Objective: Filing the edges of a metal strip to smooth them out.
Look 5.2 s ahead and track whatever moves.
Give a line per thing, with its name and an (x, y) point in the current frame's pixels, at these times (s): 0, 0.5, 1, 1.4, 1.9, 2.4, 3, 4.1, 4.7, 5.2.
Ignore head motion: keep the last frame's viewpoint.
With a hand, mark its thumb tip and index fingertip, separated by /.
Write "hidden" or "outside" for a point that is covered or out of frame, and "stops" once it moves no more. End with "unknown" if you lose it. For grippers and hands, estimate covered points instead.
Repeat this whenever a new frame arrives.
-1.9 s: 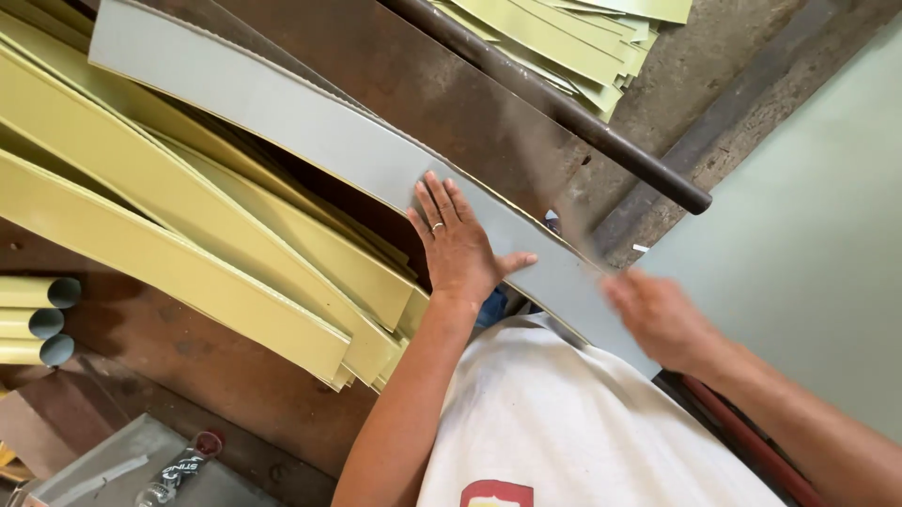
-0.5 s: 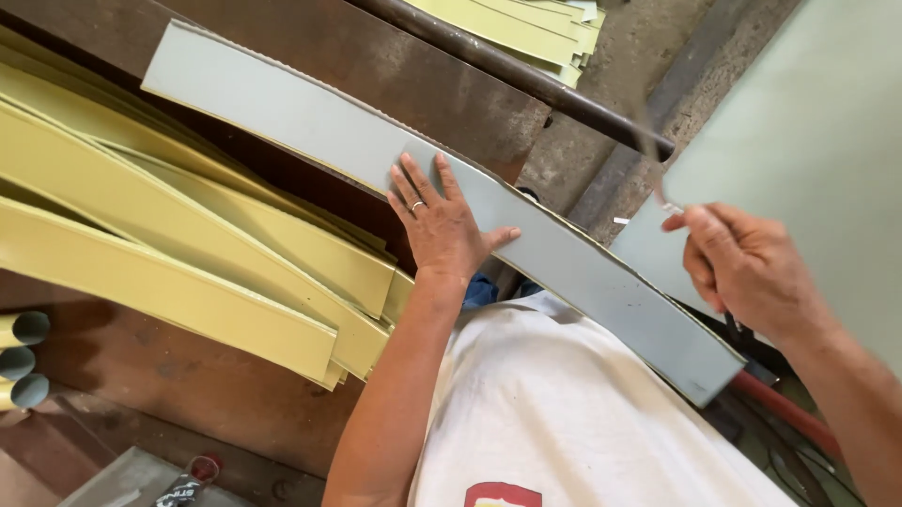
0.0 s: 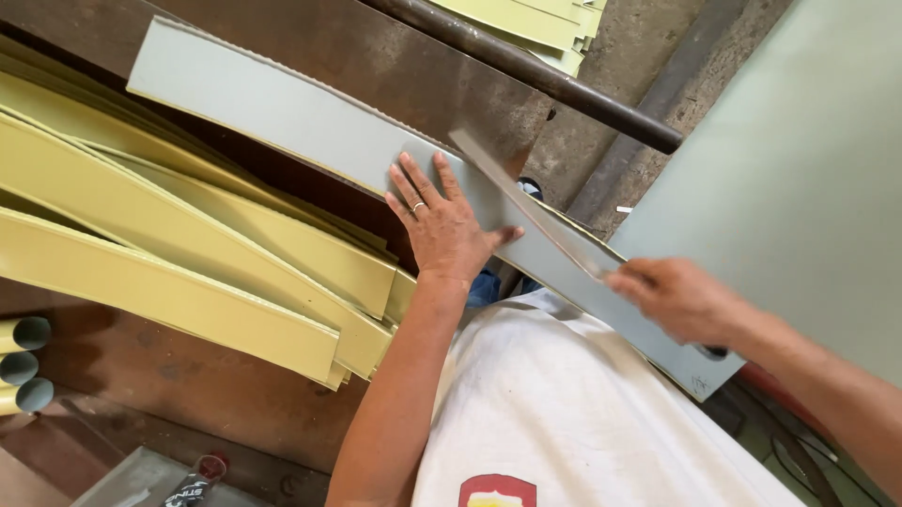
flat steel bar tool with black handle: (543, 218) (552, 159) (620, 113) (584, 165) (519, 161) (525, 158) (492, 141) (543, 134) (661, 201) (583, 133)
curved gray and yellow metal strip: (451, 197) (437, 182) (451, 194) (451, 190) (452, 199) (443, 185) (439, 195) (447, 203) (554, 268) (566, 273)
left hand: (520, 233)/(429, 152) (515, 232)/(424, 155) (518, 229)/(420, 153) (518, 231)/(420, 158) (509, 231)/(414, 159) (471, 209)/(363, 136) (473, 210)/(366, 140) (425, 184)/(314, 109) (468, 218)/(362, 144) (474, 217)/(367, 148)
right hand: (615, 282)/(616, 287) (629, 231)/(655, 250) (649, 183)/(659, 226) (600, 210)/(615, 232) (609, 239)/(645, 261) (614, 228)/(640, 272) (589, 187)/(627, 223) (560, 242)/(612, 236) (669, 298)/(701, 311) (641, 222)/(659, 264)

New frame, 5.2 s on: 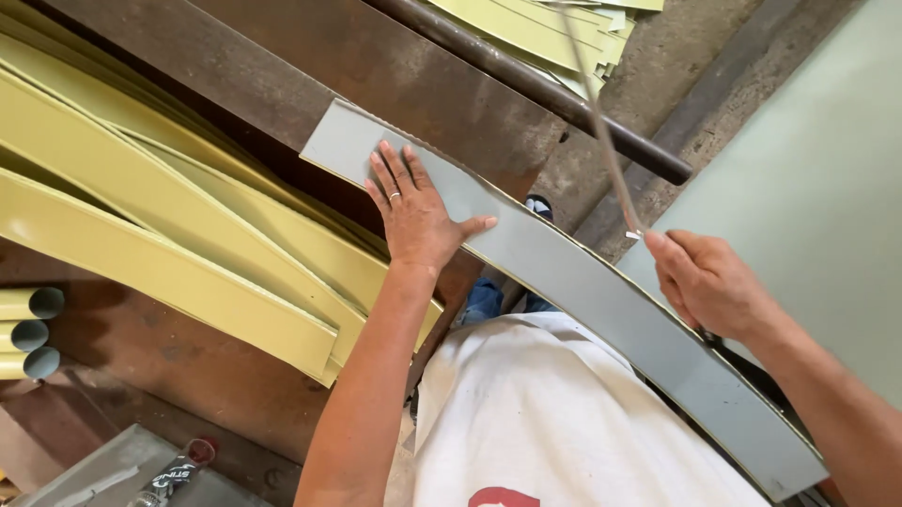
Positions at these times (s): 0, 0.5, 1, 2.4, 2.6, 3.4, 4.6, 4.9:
flat steel bar tool with black handle: (609, 152) (548, 224) (524, 176) (499, 109) (503, 128) (492, 106) (578, 157) (460, 107)
curved gray and yellow metal strip: (581, 284) (572, 283) (577, 279) (554, 274) (549, 274) (558, 273) (521, 249) (377, 154)
left hand: (495, 223)/(397, 147) (495, 222)/(399, 147) (493, 224)/(396, 147) (489, 225)/(395, 142) (490, 229)/(398, 145) (491, 228)/(400, 145) (542, 341)/(516, 319) (475, 242)/(473, 236)
right hand: (659, 242)/(671, 284) (624, 303)/(660, 326) (578, 239)/(597, 255) (561, 180)/(593, 199) (574, 182)/(607, 208) (536, 154)/(550, 179) (587, 286)/(618, 283) (546, 232)/(570, 213)

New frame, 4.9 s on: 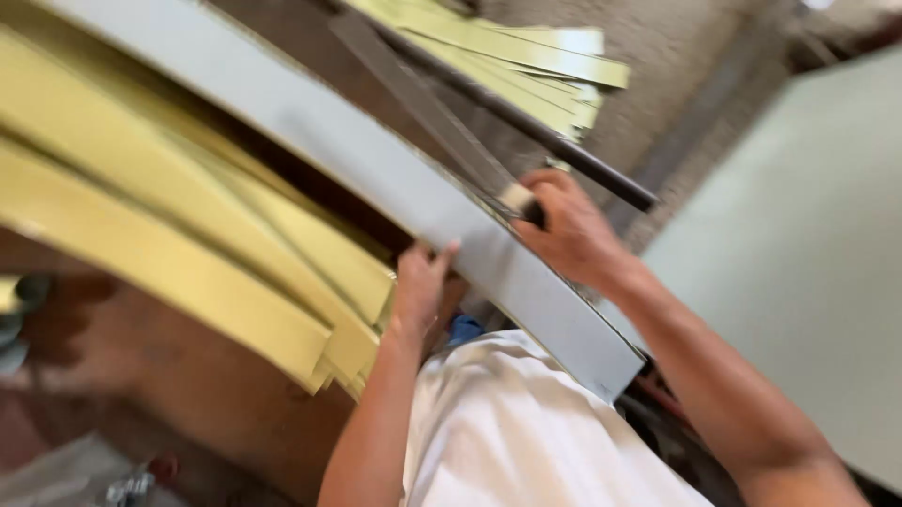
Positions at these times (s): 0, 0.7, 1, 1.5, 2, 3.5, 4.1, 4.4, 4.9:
flat steel bar tool with black handle: (440, 120) (526, 145) (509, 227) (559, 207) (525, 234) (475, 130) (480, 111) (476, 136) (471, 158)
curved gray and yellow metal strip: (366, 162) (319, 138) (313, 140) (307, 144) (309, 138) (288, 130) (281, 116) (280, 125) (305, 137)
left hand: (453, 245)/(451, 242) (376, 179)/(375, 203) (367, 180)/(374, 207) (364, 183)/(372, 203) (375, 184)/(380, 209) (462, 213)/(371, 170) (455, 212)/(365, 170) (455, 217)/(364, 175) (457, 236)/(376, 194)
right hand: (515, 226)/(534, 210) (574, 280)/(597, 285) (569, 299)/(599, 308) (592, 305)/(616, 309) (580, 304)/(614, 309) (543, 217)/(569, 232) (545, 186)/(561, 227) (549, 209)/(569, 241) (567, 203)/(580, 201)

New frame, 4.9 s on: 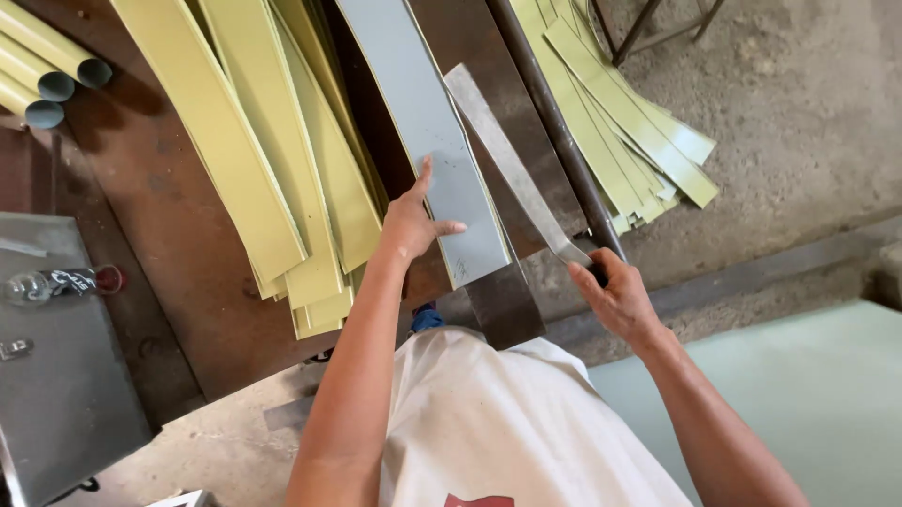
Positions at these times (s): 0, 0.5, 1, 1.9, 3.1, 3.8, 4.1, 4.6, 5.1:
flat steel bar tool with black handle: (519, 176) (511, 145) (511, 177) (533, 208) (526, 221) (496, 177) (486, 183) (528, 116) (483, 158)
curved gray and yellow metal strip: (399, 63) (383, 94) (394, 95) (398, 80) (401, 88) (412, 93) (412, 90) (429, 117) (430, 121)
left hand: (463, 231)/(423, 152) (464, 249)/(414, 178) (477, 243)/(425, 170) (481, 209)/(437, 125) (456, 197)/(419, 97) (462, 192)/(423, 93) (463, 188)/(426, 90) (462, 197)/(425, 99) (463, 201)/(427, 99)
right hand: (570, 267)/(582, 275) (556, 247)/(586, 259) (562, 246)/(593, 257) (549, 287)/(573, 305) (534, 327)/(552, 355) (515, 253)/(539, 276) (518, 262)/(543, 282) (510, 229)/(531, 261) (508, 231)/(530, 253)

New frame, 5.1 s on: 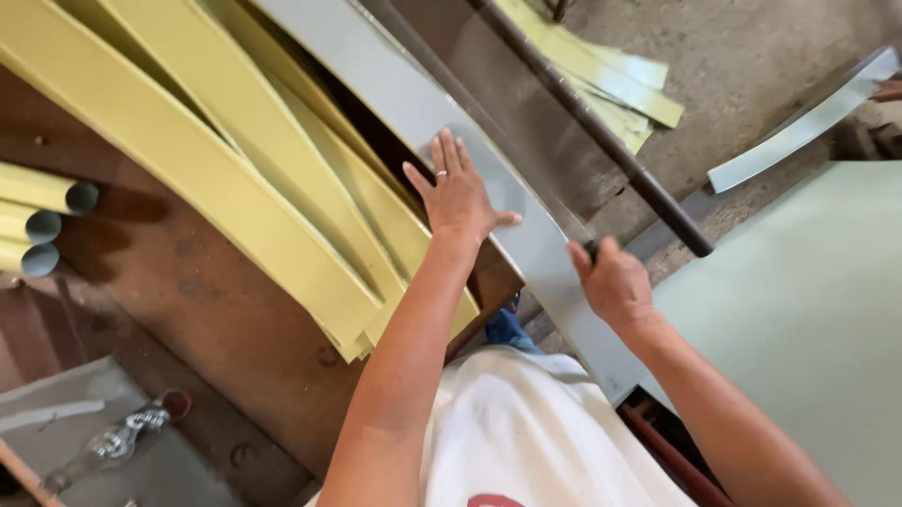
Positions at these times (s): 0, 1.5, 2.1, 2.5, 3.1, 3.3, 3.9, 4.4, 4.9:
flat steel bar tool with black handle: (528, 176) (507, 139) (510, 155) (499, 124) (519, 100) (499, 139) (447, 57) (455, 41) (546, 238)
curved gray and yellow metal strip: (465, 155) (485, 198) (533, 236) (526, 224) (523, 227) (523, 230) (513, 223) (526, 233) (537, 270)
left hand: (522, 225)/(454, 134) (497, 195)/(419, 104) (528, 231)/(471, 148) (486, 184)/(411, 90) (480, 184)/(406, 91) (473, 179)/(407, 88) (473, 182)/(397, 86) (474, 185)/(400, 88) (472, 193)/(399, 93)
right hand: (582, 242)/(604, 255) (554, 214)/(583, 231) (567, 244)/(595, 265) (547, 205)/(575, 219) (556, 212)/(578, 227) (547, 220)/(577, 238) (503, 149)/(535, 163) (486, 121)/(519, 137) (600, 312)/(628, 321)

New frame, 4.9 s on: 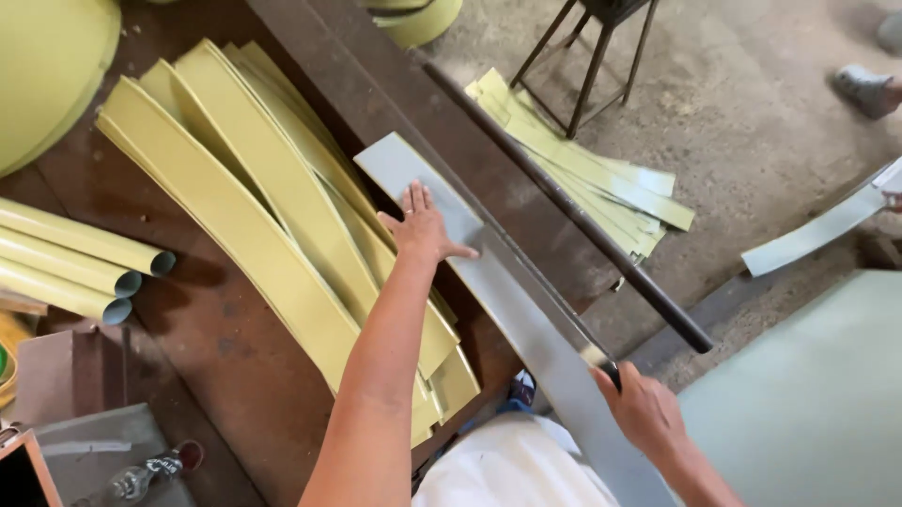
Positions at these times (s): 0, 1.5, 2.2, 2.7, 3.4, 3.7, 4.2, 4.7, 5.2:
flat steel bar tool with black handle: (547, 303) (755, 337) (830, 232) (768, 268) (567, 287) (557, 301) (560, 281) (578, 279) (614, 296)
curved gray and yellow metal strip: (536, 331) (634, 320) (697, 209) hidden hidden hidden hidden hidden hidden
curved gray and yellow metal strip: (254, 225) (254, 225) (254, 225) (254, 225) (263, 186) (211, 241) (331, 197) (438, 183) (428, 184)
left hand: (478, 260)/(423, 180) (637, 309)/(628, 309) (675, 224)/(674, 223) (585, 242)/(564, 231) (388, 308)/(321, 308) (346, 338)/(304, 319) (467, 374)/(469, 320) (520, 310)/(489, 308) (539, 276)/(519, 246)
right hand: (597, 375)/(626, 387) (758, 461)/(784, 477) (834, 334)/(847, 339) (769, 353)/(778, 359) (624, 369)/(644, 363) (615, 379)/(637, 374) (613, 365)/(636, 361) (627, 348)/(642, 337) (682, 356)/(697, 379)

